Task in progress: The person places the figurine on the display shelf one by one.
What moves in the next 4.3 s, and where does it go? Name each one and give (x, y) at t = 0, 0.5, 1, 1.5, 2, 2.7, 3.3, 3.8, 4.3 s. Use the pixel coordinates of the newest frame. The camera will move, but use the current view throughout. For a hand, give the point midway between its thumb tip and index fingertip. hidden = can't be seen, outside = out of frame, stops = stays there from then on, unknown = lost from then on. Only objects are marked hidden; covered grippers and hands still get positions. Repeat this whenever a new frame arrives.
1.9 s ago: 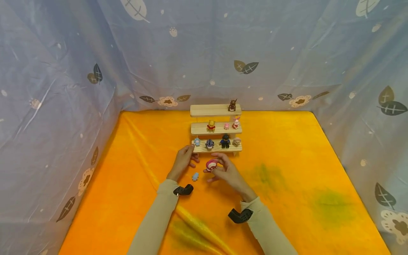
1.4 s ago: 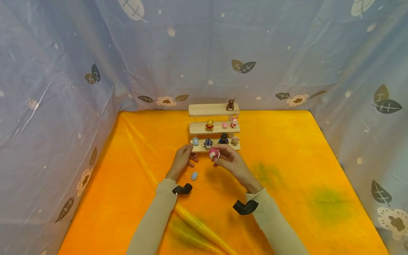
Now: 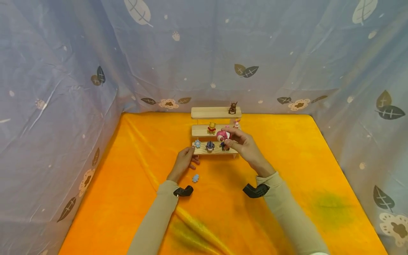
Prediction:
pink bear figurine: (222, 136) (224, 118) (229, 101) (231, 94) (226, 93) (222, 100) (219, 104) (217, 107) (217, 109)
right hand: (224, 135) (226, 117) (231, 100) (232, 92) (227, 91) (223, 99) (222, 103) (216, 108) (218, 109)

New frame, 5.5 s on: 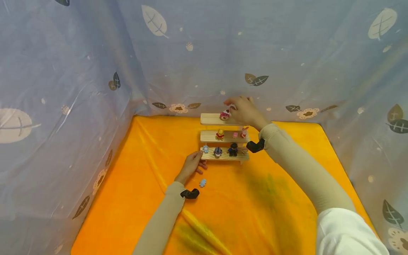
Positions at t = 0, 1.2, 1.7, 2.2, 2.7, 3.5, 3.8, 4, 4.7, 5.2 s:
right hand: (228, 106) (220, 139) (215, 159) (211, 171) (205, 184) (202, 187) (203, 189) (203, 190) (204, 186) (201, 180)

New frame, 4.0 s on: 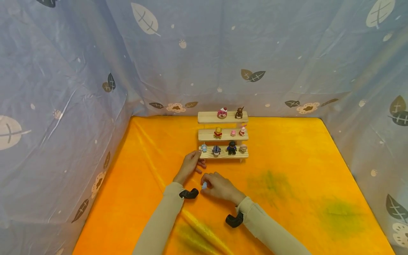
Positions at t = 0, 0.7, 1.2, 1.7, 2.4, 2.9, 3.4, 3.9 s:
small light blue figurine: (205, 186) (205, 183) (201, 179) (205, 169) (209, 159) (210, 151) (210, 138) (210, 126)
right hand: (202, 189) (203, 186) (200, 180) (204, 168) (207, 158) (209, 149) (210, 138) (210, 126)

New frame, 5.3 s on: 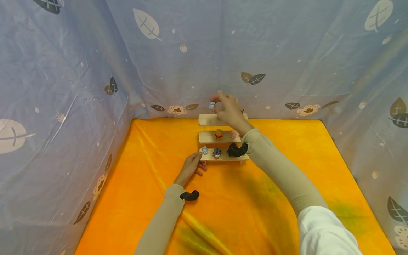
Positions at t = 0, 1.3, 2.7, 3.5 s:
small light blue figurine: (212, 106) (209, 115) stops
right hand: (212, 105) (208, 114) stops

